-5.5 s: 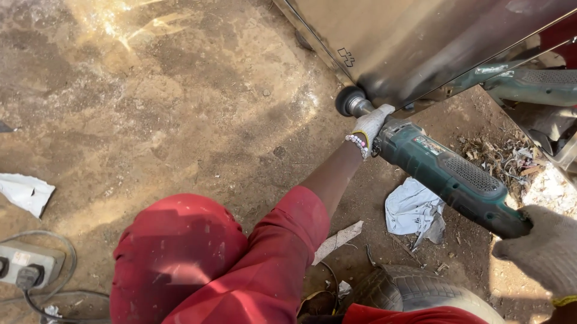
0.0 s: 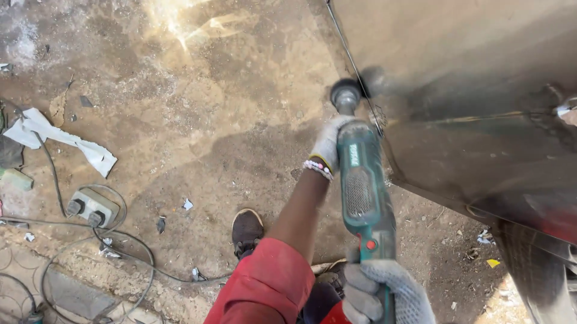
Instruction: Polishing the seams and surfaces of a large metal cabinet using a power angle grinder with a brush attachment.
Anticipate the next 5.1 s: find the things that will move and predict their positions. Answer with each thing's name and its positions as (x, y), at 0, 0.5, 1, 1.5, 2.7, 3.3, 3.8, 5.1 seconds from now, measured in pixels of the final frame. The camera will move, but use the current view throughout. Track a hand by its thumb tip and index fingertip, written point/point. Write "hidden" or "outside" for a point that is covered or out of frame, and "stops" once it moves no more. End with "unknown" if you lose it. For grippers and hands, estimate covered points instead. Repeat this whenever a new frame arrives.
teal power grinder with brush attachment: (364, 184) (363, 193) (357, 160) (338, 141) (324, 112) (336, 108) (340, 102) (336, 106)
left hand: (362, 120)/(362, 120) (357, 132)/(362, 134) (342, 85)/(345, 90) (338, 65)/(336, 67) (325, 38)/(324, 43) (332, 31)/(332, 33) (331, 29)/(330, 31) (320, 35)/(330, 32)

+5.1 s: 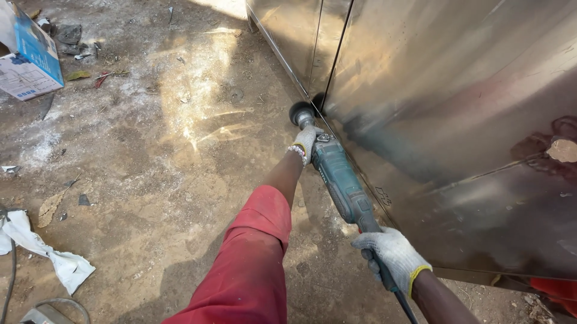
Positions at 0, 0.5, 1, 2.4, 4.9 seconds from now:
teal power grinder with brush attachment: (342, 184) (339, 201) (366, 246) (372, 246) (383, 293)
left hand: (317, 132)/(325, 130) (329, 142)/(329, 142) (354, 176)/(352, 180) (353, 175)/(353, 177) (371, 217)/(369, 219)
right hand: (354, 242)/(364, 243) (343, 271)/(353, 272) outside outside unknown

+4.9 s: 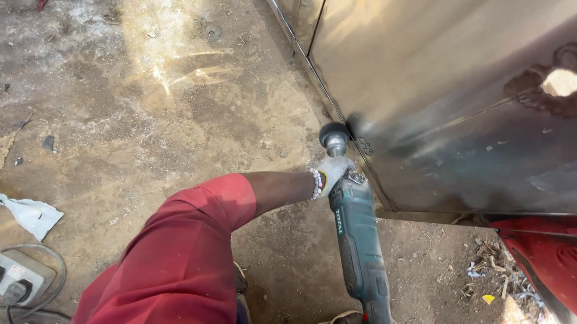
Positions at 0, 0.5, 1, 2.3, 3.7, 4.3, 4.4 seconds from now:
teal power grinder with brush attachment: (359, 236) (368, 255) (345, 174) (320, 119) (318, 132) (319, 123) (321, 119)
left hand: (354, 166)/(351, 169) (363, 188)/(353, 181) (335, 114)/(333, 116) (304, 62)/(303, 64) (306, 73)/(305, 74) (306, 57)/(305, 62) (307, 48)/(305, 50)

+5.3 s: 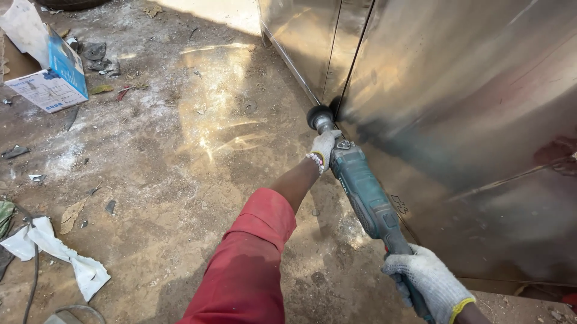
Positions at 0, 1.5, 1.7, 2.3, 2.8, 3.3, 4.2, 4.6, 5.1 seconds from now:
teal power grinder with brush attachment: (362, 192) (371, 200) (380, 186) (368, 192) (396, 137) (368, 181) (374, 207) (380, 226) (326, 224)
left hand: (340, 133)/(339, 136) (339, 130)/(337, 136) (342, 108)/(344, 115) (341, 127)/(338, 136) (357, 24)/(359, 46) (342, 109)/(337, 119) (348, 139)/(341, 146) (356, 157)/(348, 163) (345, 141)/(326, 142)
right hand: (385, 264)/(389, 265) (398, 278)/(400, 272) (412, 270)/(412, 265) (394, 271)/(408, 276) (419, 248)/(426, 243) (390, 261)/(398, 266) (405, 281)/(416, 286) (403, 306)/outside (334, 142)/(333, 141)

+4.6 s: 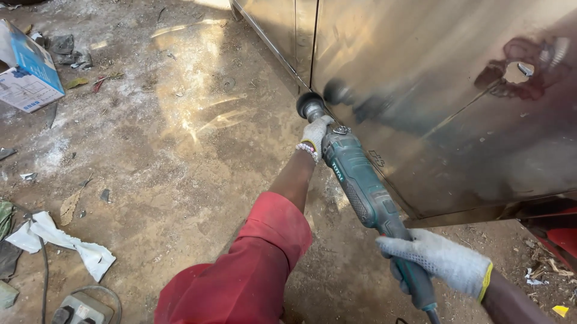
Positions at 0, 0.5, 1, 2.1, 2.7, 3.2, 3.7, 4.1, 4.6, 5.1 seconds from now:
teal power grinder with brush attachment: (357, 180) (309, 186) (311, 189) (292, 196) (286, 186) (279, 188) (277, 189) stops
left hand: (333, 120)/(327, 128) (317, 104)/(301, 108) (300, 100)/(301, 111) (293, 108)/(291, 119) (284, 101)/(287, 114) (276, 103)/(278, 112) (278, 104)/(280, 111) (271, 101)/(275, 107) (273, 101)/(276, 109) (278, 97)/(281, 105)
right hand: (376, 243)/(392, 262) (308, 107)/(308, 106) (324, 125)/(330, 114) (322, 116)/(321, 124) (336, 142)/(338, 149) (352, 156)/(351, 163) (353, 158)/(358, 170) (395, 201)/(386, 201) (408, 213)/(399, 212) (413, 220)/(407, 224)

